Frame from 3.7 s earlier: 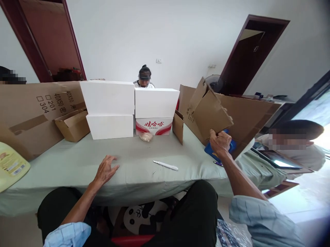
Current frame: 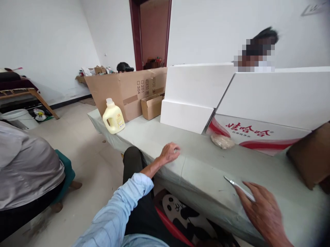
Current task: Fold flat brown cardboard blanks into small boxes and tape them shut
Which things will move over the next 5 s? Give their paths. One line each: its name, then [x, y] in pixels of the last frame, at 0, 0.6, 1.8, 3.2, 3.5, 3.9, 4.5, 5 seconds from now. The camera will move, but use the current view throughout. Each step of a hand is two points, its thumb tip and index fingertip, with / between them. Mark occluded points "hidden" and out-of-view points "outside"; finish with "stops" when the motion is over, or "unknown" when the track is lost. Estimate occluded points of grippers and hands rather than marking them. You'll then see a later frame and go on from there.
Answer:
small brown cardboard box: [153, 107] [153, 107] [153, 107] [152, 129] [184, 162] [189, 165] [198, 171] [201, 169]
left hand: [178, 153]/[180, 151] [188, 126]/[190, 125] [164, 115]/[164, 114] [141, 130]/[141, 131] [160, 153]/[160, 157] [165, 159]/[167, 161] [166, 166]/[180, 158] [176, 180]/[178, 143]
right hand: [235, 186]/[231, 183] [163, 173]/[163, 163] [220, 186]/[218, 182] unknown

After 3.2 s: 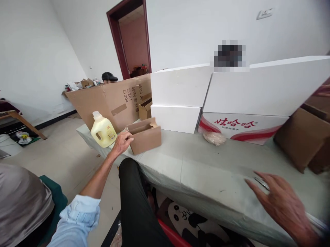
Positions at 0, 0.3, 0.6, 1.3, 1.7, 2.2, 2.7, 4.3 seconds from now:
small brown cardboard box: [144, 136] [183, 172] [186, 172] [196, 178] [199, 176] [190, 172] [191, 175] [195, 177]
white utility knife: [263, 183] [263, 183] [263, 183] [263, 183] [263, 183] [280, 197] [218, 180] hidden
left hand: [132, 139]/[132, 141] [154, 162]/[155, 166] [160, 168]/[163, 170] [163, 174]/[174, 164] [174, 189]/[170, 148] [174, 184]/[165, 153] [174, 185]/[163, 162] [176, 187]/[165, 165]

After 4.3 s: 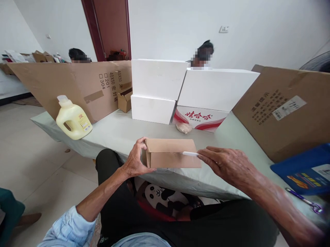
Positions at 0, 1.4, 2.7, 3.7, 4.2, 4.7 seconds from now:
small brown cardboard box: [172, 153] [164, 151] [166, 153] [171, 152] [173, 155] [171, 160]
left hand: [154, 168]/[145, 150] [151, 164]/[150, 136] [139, 159]/[148, 138] [151, 142]/[139, 130] [148, 153]/[142, 135] [143, 146]/[127, 129]

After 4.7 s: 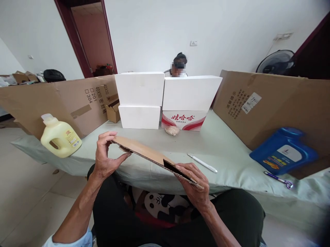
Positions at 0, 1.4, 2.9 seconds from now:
small brown cardboard box: [157, 161] [238, 134] [214, 123]
left hand: [131, 152]/[114, 138] [140, 156]/[139, 155] [142, 160]/[140, 161]
right hand: [178, 171]/[175, 168] [234, 156]/[232, 162] [210, 136]/[210, 135]

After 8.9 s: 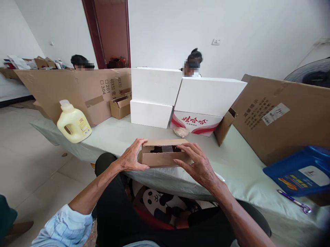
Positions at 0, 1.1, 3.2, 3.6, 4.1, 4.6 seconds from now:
small brown cardboard box: [165, 154] [162, 153] [145, 147] stops
left hand: [147, 167]/[149, 140] [148, 166]/[152, 142] [131, 152]/[133, 137] stops
right hand: [175, 157]/[175, 147] [172, 149]/[169, 146] unknown

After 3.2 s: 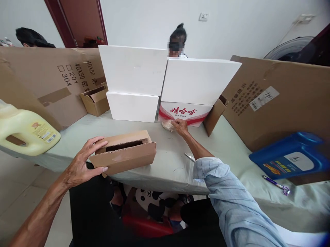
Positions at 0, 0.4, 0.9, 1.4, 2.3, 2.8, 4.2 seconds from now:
small brown cardboard box: [125, 153] [125, 152] [125, 152] [126, 152] [128, 151] [142, 158] [151, 169]
left hand: [107, 163]/[108, 142] [108, 162]/[110, 141] [108, 162]/[110, 141] [108, 162]/[110, 141] [109, 162]/[111, 141] [124, 171]/[124, 144] [111, 173]/[115, 158]

